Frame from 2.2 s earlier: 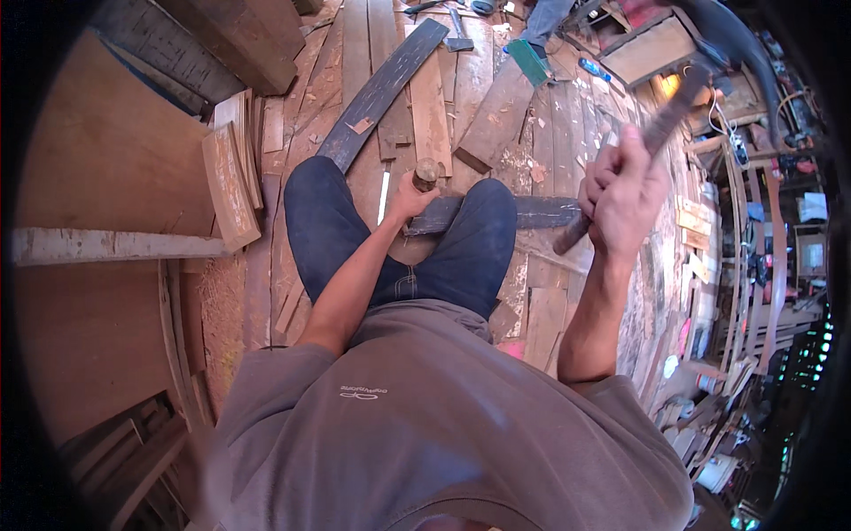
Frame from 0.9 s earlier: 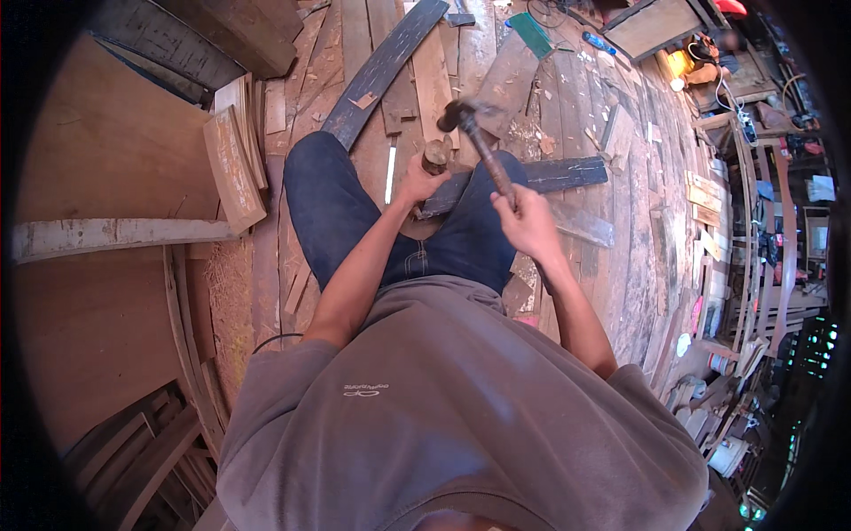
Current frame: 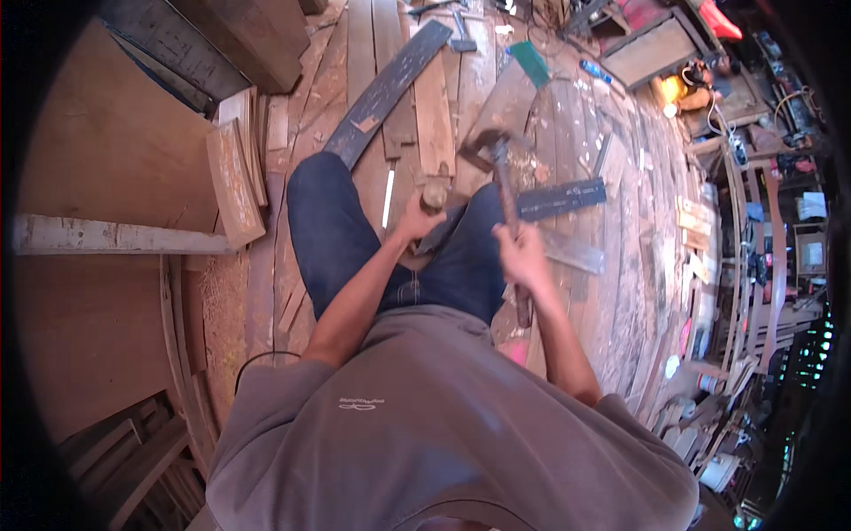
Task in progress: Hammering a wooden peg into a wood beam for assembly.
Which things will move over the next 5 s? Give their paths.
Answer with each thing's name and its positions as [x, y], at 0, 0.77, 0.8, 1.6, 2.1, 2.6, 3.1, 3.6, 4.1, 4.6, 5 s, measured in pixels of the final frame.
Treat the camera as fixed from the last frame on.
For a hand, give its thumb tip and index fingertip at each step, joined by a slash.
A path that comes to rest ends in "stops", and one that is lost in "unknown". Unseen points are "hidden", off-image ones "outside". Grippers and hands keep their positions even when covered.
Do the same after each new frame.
claw hammer: [508, 202] [565, 245] [568, 248] [563, 272] [574, 295] [572, 296] [568, 287] [565, 280] [554, 291] [522, 263] [498, 249]
wooden-handled chisel: [431, 204] [409, 203] [410, 204] [392, 184] [418, 188] [372, 189] [354, 198] [364, 189] [364, 170] [357, 162] [406, 85]
dark curved wooden plank: [529, 204] [529, 204] [529, 204] [553, 189] [567, 187] [544, 171] [510, 165] [500, 168] [518, 173] [525, 172] [595, 163]
left hand: [446, 209]/[437, 194] [426, 215]/[407, 206] [420, 217]/[402, 210] [438, 204]/[434, 178] [444, 214]/[450, 180] [401, 208]/[411, 178] [383, 215]/[393, 171] [395, 216]/[388, 195] [394, 204]/[398, 159] [382, 186]/[389, 149] [423, 133]/[434, 104]
right hand: [497, 227]/[499, 244] [557, 270]/[559, 288] [556, 272]/[558, 289] [554, 298]/[554, 309] [560, 315]/[561, 326] [559, 315]/[559, 324] unknown

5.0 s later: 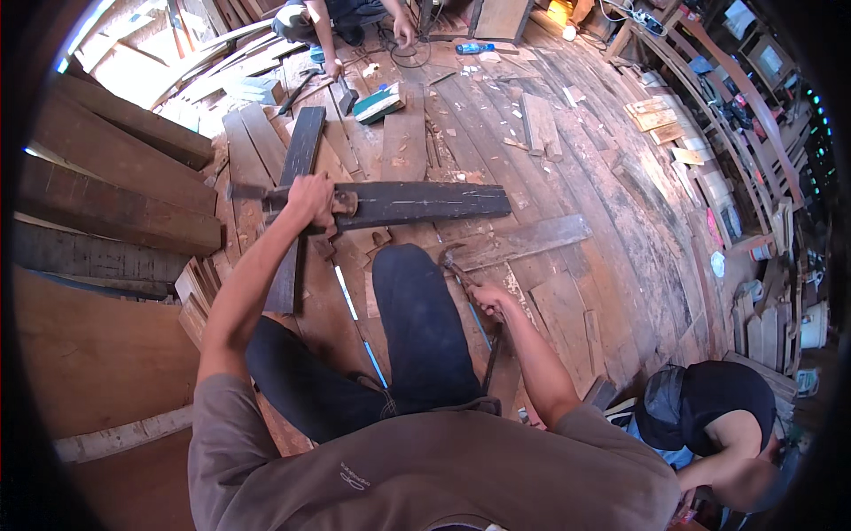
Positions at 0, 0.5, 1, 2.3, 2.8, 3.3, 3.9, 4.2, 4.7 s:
claw hammer: [468, 281] [446, 242] [447, 262] [470, 305] [477, 297] [482, 321] [556, 268] [501, 227] [388, 274]
wooden-handled chisel: [287, 198] [308, 191] [302, 231] [331, 224] [323, 254] [334, 288] [347, 298] [308, 257] [292, 301]
dark curved wooden plank: [396, 203] [416, 199] [436, 212] [438, 249] [457, 249] [464, 245] [411, 269] [395, 279] [395, 279]
left hand: [327, 228]/[321, 197] [355, 195]/[353, 188] [340, 244]/[343, 196] [358, 253]/[369, 218] [358, 266]/[363, 233] [378, 300]/[365, 261] [388, 307]/[372, 268] [332, 254]/[325, 257] [317, 293]/[305, 294]
right hand: [470, 286]/[472, 293] [444, 242]/[451, 253] [439, 251]/[441, 265] [459, 299]/[460, 304] [467, 293]/[463, 299] [484, 326]/[485, 334] [550, 280]/[552, 293] [500, 246]/[511, 261] [391, 292]/[402, 298]

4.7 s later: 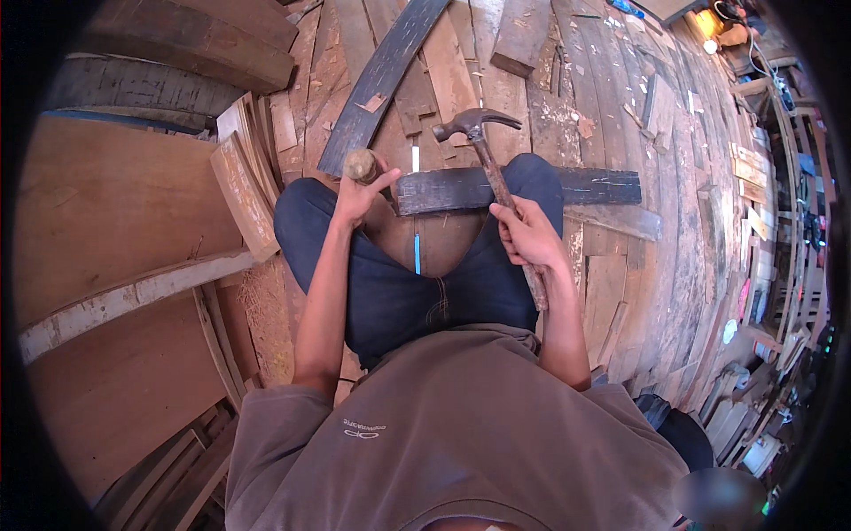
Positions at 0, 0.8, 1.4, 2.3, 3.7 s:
claw hammer: [500, 187] [497, 191] [474, 192] [520, 187] [516, 197]
left hand: [400, 172]/[386, 168] [401, 178]/[386, 164] [401, 165]/[381, 153] [381, 177]/[369, 171] [389, 177]/[377, 172]
right hand: [495, 207]/[504, 218] [493, 209]/[500, 222] [474, 216]/[482, 225] [518, 216]/[526, 230] [514, 228]/[522, 239]

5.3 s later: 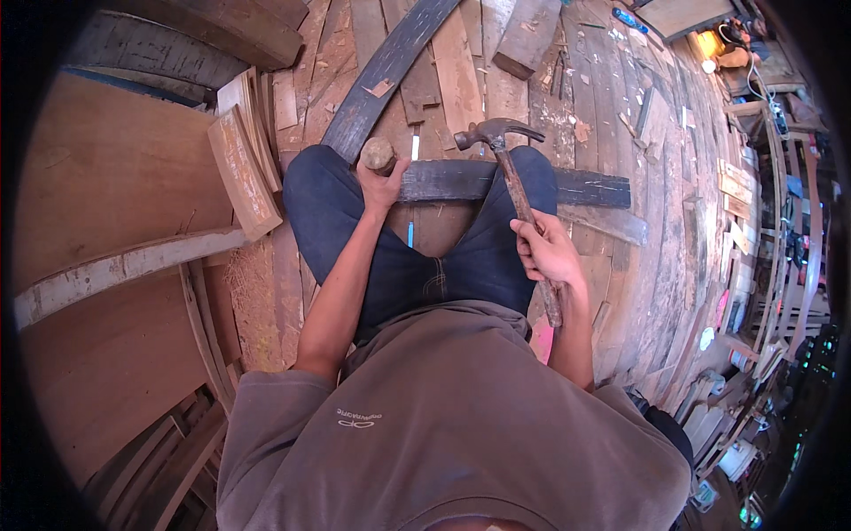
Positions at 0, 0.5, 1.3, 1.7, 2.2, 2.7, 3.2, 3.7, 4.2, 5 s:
claw hammer: hidden [519, 185] [565, 176] [566, 178] [491, 183] [486, 163] [481, 153] [503, 157] [515, 152] [453, 184]
wooden-handled chisel: [380, 162] [373, 159] [381, 155] [387, 147] [409, 156] [415, 158] [415, 170] [411, 165] [396, 153] [388, 176]
left hand: [404, 160]/[394, 155] [401, 156]/[392, 155] [408, 157]/[399, 153] [405, 149]/[400, 144] [428, 162]/[418, 152] [434, 167]/[426, 156] [434, 174]/[424, 163] [428, 172]/[419, 157] [421, 154]/[404, 145] [410, 170]/[396, 160]

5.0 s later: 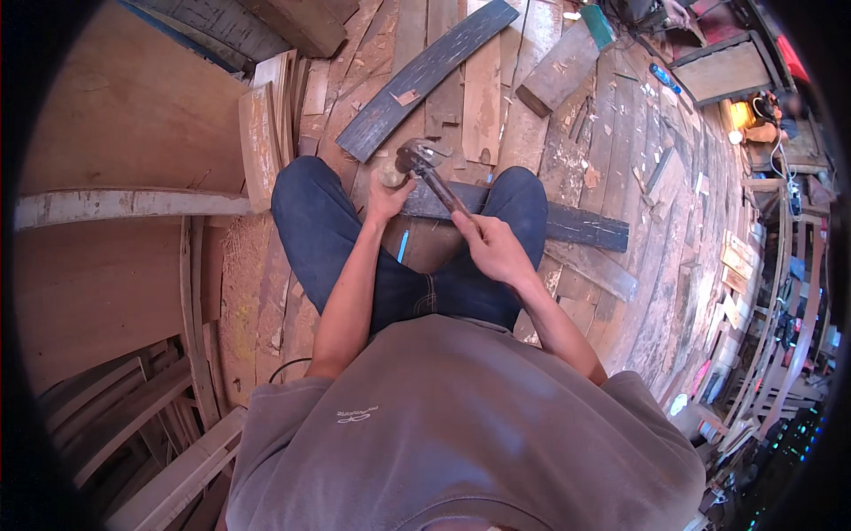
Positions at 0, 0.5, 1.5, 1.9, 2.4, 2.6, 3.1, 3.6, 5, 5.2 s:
claw hammer: [447, 198] [492, 152] [510, 143] [521, 153] [442, 192] [460, 163] [503, 158] [546, 166] [454, 210] [494, 167]
wooden-handled chisel: [392, 179] [388, 174] [387, 172] [376, 168] [399, 170] [403, 170] [422, 188] [376, 166] [412, 189] [400, 182]
left hand: [414, 178]/[403, 166] [411, 178]/[405, 170] [411, 178]/[404, 163] [399, 170]/[390, 162] [421, 178]/[412, 168] [420, 178]/[403, 161] [432, 196]/[423, 173] [400, 171]/[391, 162] [432, 195]/[417, 172] [418, 185]/[403, 170]
right hand: [459, 215]/[471, 238] [488, 179]/[490, 209] [509, 166]/[513, 204] [520, 176]/[523, 216] [455, 210]/[464, 226] [468, 184]/[477, 206] [502, 182]/[501, 220] [551, 182]/[548, 229] [458, 229]/[478, 250] [495, 188]/[497, 226]

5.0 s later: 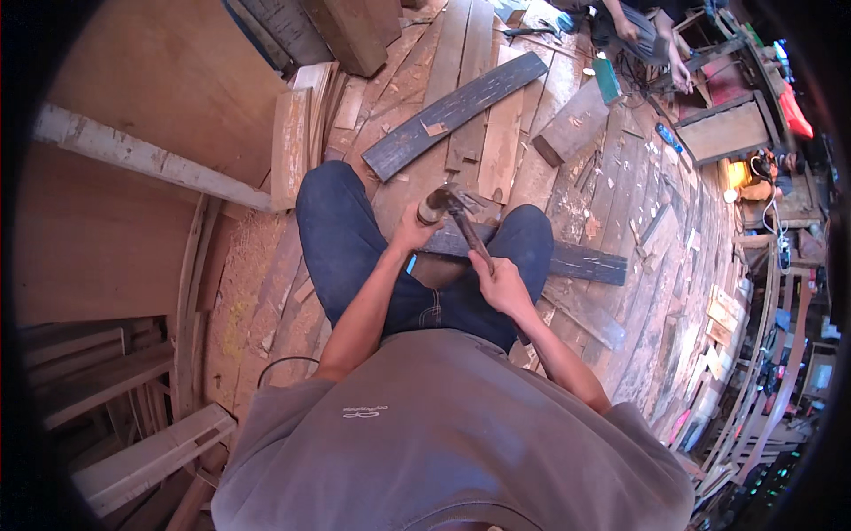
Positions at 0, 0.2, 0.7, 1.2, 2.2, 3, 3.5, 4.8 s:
claw hammer: [471, 236] [513, 200] [680, 131] [503, 241] [522, 233] [492, 228] [527, 215] [510, 229]
wooden-handled chisel: [427, 216] [415, 209] [422, 209] [428, 218] [404, 211] [417, 222] [402, 213] [407, 227]
left hand: [445, 225]/[433, 201] [432, 214]/[419, 198] [439, 218]/[427, 199] [435, 224]/[432, 203] [425, 216]/[420, 205] [432, 229]/[422, 205] [424, 216]/[415, 205] [424, 232]/[419, 222]
right hand: [473, 254]/[487, 276] [513, 218]/[510, 254] [676, 165]/[635, 227] [505, 251]/[510, 291] [528, 247]/[529, 285] [494, 251]/[504, 280] [536, 235]/[532, 275] [511, 254]/[515, 287]

